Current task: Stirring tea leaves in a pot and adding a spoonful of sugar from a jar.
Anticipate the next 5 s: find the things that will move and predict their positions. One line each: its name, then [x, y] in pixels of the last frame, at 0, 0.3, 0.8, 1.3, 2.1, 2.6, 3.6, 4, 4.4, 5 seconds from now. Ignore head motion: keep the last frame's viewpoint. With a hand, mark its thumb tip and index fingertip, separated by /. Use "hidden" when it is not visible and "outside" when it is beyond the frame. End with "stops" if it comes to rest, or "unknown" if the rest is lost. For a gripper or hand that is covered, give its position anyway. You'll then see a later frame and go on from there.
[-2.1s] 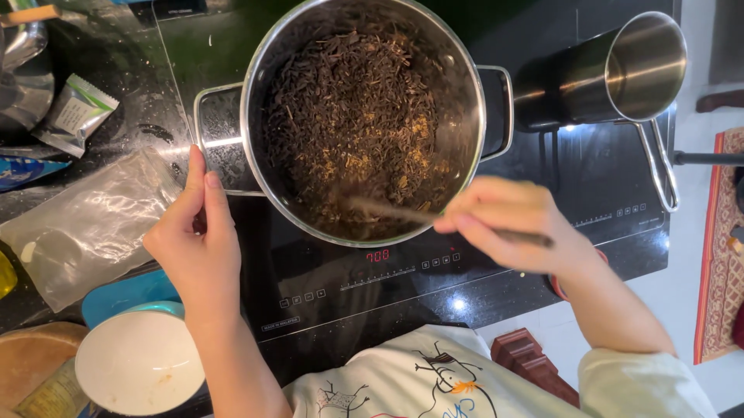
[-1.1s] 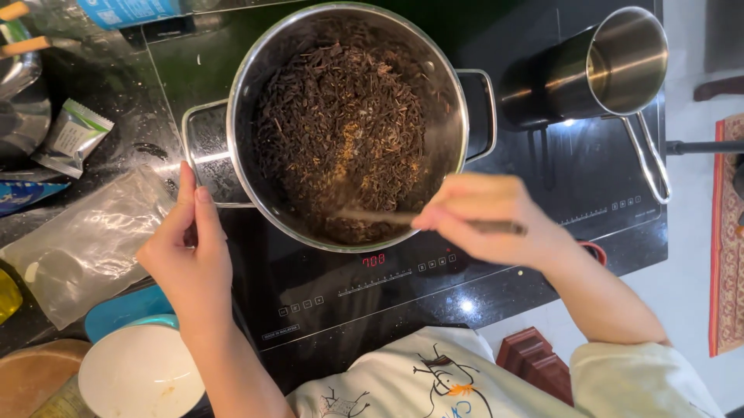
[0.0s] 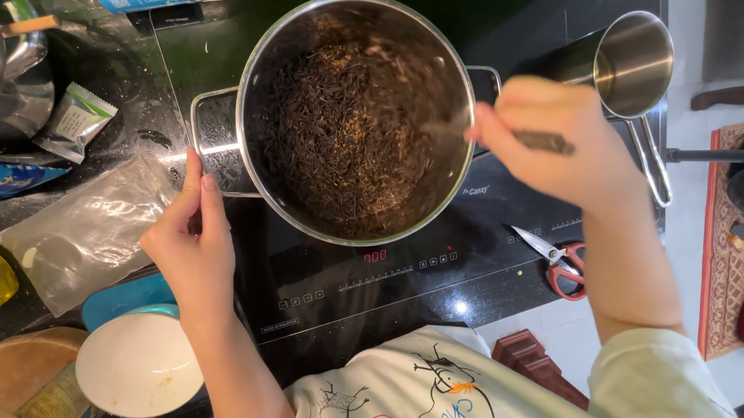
dark wooden chopsticks: [498, 137] [408, 98] [494, 151] [420, 245] [440, 230] [489, 129] [467, 88] [375, 156] [478, 141] [486, 228]
right hand: [473, 128]/[470, 140] [396, 89]/[389, 97] [509, 142]/[495, 152] [427, 253]/[415, 252] [451, 222]/[438, 225] [497, 105]/[482, 114] [456, 69]/[453, 86] [365, 160]/[356, 164] [484, 137]/[471, 141] [507, 215]/[484, 218]

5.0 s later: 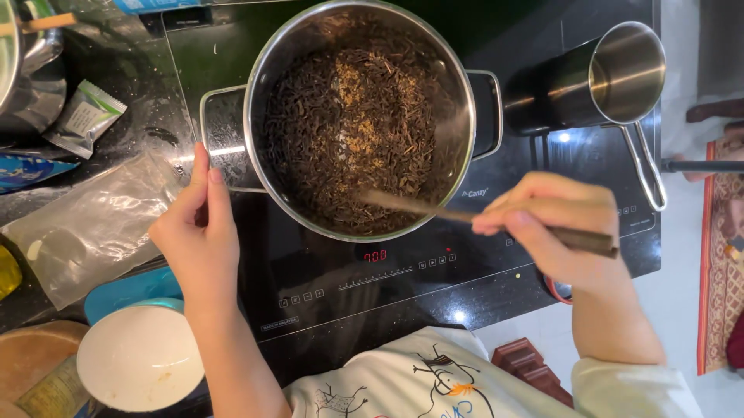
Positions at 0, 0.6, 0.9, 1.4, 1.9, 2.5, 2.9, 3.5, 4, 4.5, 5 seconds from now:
dark wooden chopsticks: [486, 221] [477, 95] [443, 211] [373, 143] [491, 156] [389, 146] [445, 113] [459, 148] [434, 91] [486, 185] [382, 111]
right hand: [506, 208]/[484, 211] [493, 93]/[482, 93] [451, 206]/[442, 203] [372, 156]/[357, 151] [478, 147]/[475, 156] [390, 145]/[380, 149] [456, 124]/[443, 122] [463, 145]/[452, 151] [435, 93]/[425, 93] [475, 200]/[465, 202] [375, 107]/[366, 110]

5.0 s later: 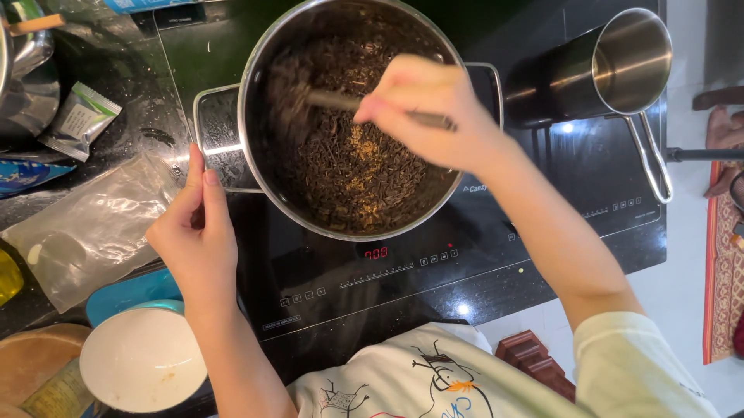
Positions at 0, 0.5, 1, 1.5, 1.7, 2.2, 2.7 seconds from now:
dark wooden chopsticks: [381, 110] [499, 113] [467, 94] [505, 161] [469, 96] [450, 202] [376, 130]
right hand: [374, 106]/[365, 109] [482, 108]/[481, 124] [470, 70]/[455, 87] [517, 162]/[519, 166] [483, 88]/[471, 97] [461, 196]/[451, 202] [373, 128]/[364, 128]

